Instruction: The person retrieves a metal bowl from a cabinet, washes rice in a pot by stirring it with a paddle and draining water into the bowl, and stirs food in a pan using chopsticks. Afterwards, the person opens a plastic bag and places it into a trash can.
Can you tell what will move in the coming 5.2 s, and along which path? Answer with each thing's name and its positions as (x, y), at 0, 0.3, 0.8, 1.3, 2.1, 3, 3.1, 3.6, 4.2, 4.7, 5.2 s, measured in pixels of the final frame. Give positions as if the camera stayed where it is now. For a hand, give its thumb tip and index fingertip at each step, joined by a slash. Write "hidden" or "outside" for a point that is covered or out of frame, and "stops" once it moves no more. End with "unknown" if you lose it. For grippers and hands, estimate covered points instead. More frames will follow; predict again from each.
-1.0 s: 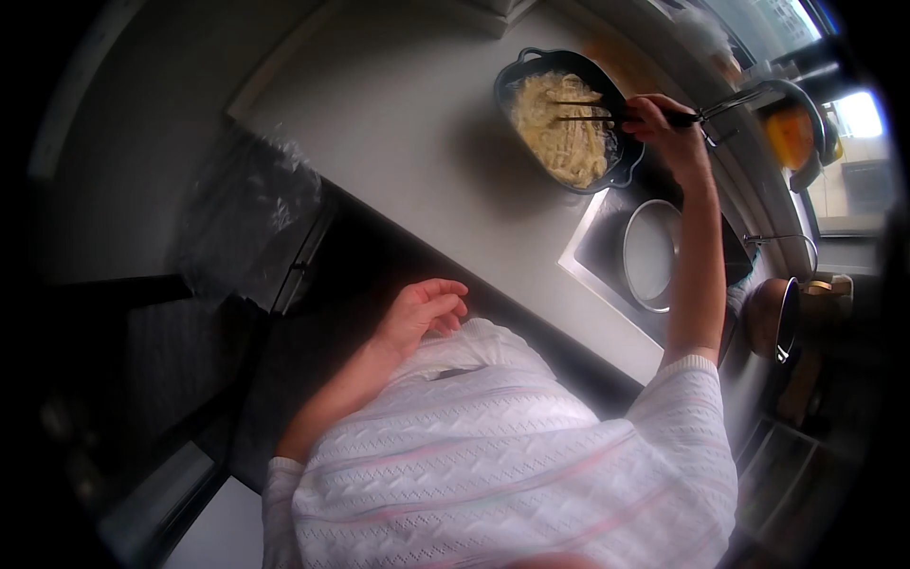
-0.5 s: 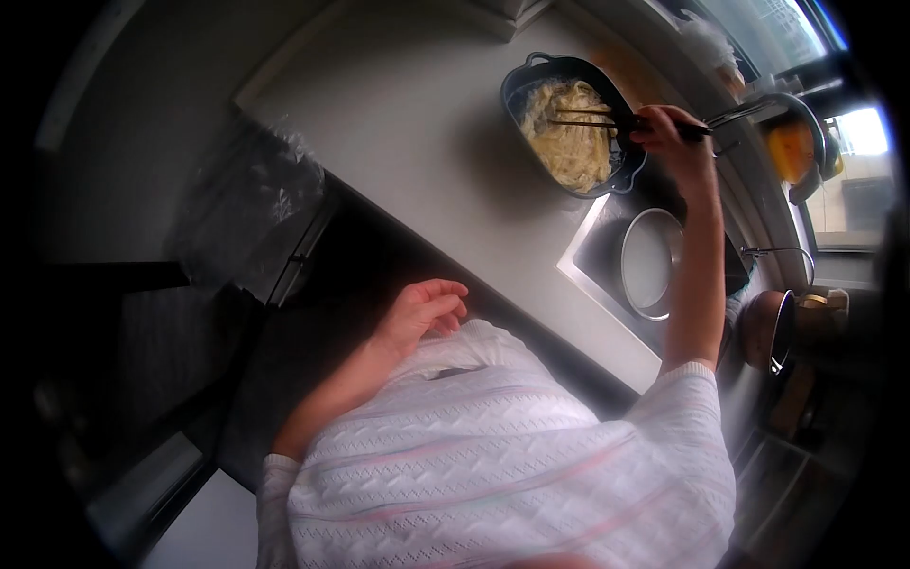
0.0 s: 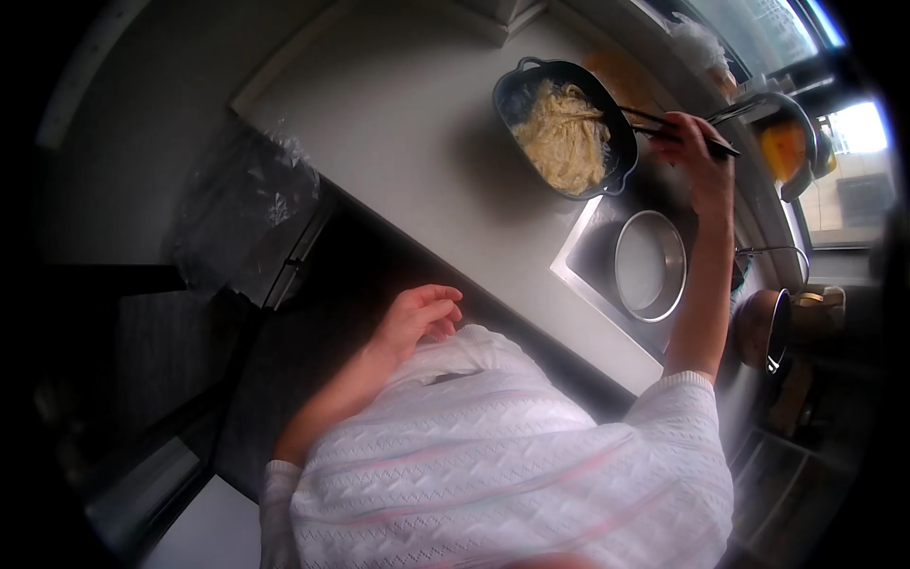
pair of black chopsticks: (661, 129) (579, 101) (499, 132) stops
clear plastic bag: (245, 208) (245, 208) (245, 208) (245, 208) (222, 225) (198, 381) (204, 386) (215, 397) (229, 378) (231, 380) (229, 394)
dark pull-out bin: hidden hidden hidden hidden hidden hidden hidden hidden hidden (176, 331) (202, 340)
right hand: (681, 119)/(666, 113) (582, 131)/(579, 119) (506, 170)/(512, 116) (382, 284)/(365, 245) (180, 186)/(181, 197) (194, 348)/(201, 350) (210, 345)/(216, 350) (232, 410)/(243, 393) (231, 389)/(241, 388) (246, 333)/(257, 307) (298, 355)/(302, 328)

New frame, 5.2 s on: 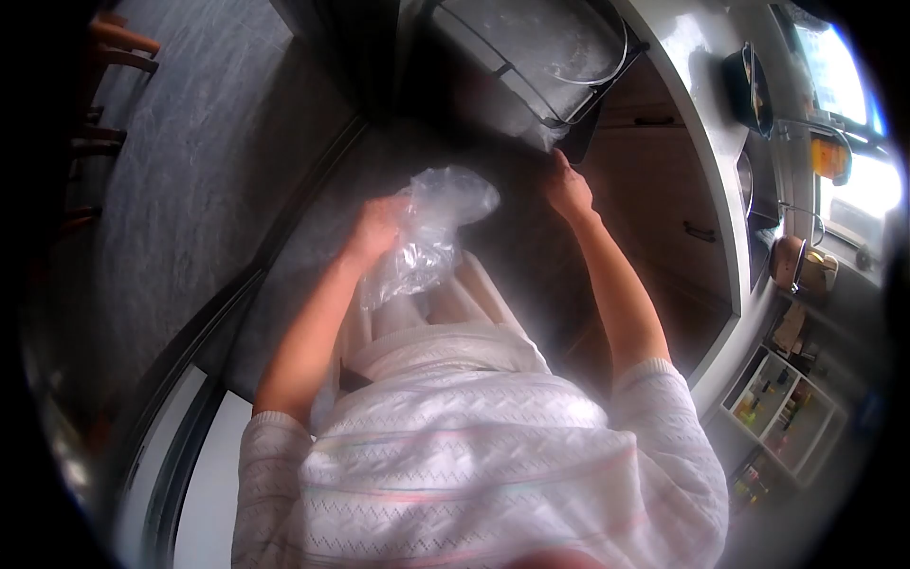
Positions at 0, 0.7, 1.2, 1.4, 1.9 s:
clear plastic bag: (431, 228) (581, 151) (536, 142) (552, 139) hidden
dark pull-out bin: (500, 119) (579, 134) (579, 134) (586, 135) (429, 97)
left hand: (402, 222)/(414, 205) (565, 172)/(579, 164) (521, 104)/(504, 86) (537, 140)/(522, 111) (383, 217)/(381, 191)
right hand: (548, 179)/(556, 150) (584, 195)/(593, 170) (604, 191)/(614, 171) (584, 186)/(588, 169) (510, 178)/(510, 136)

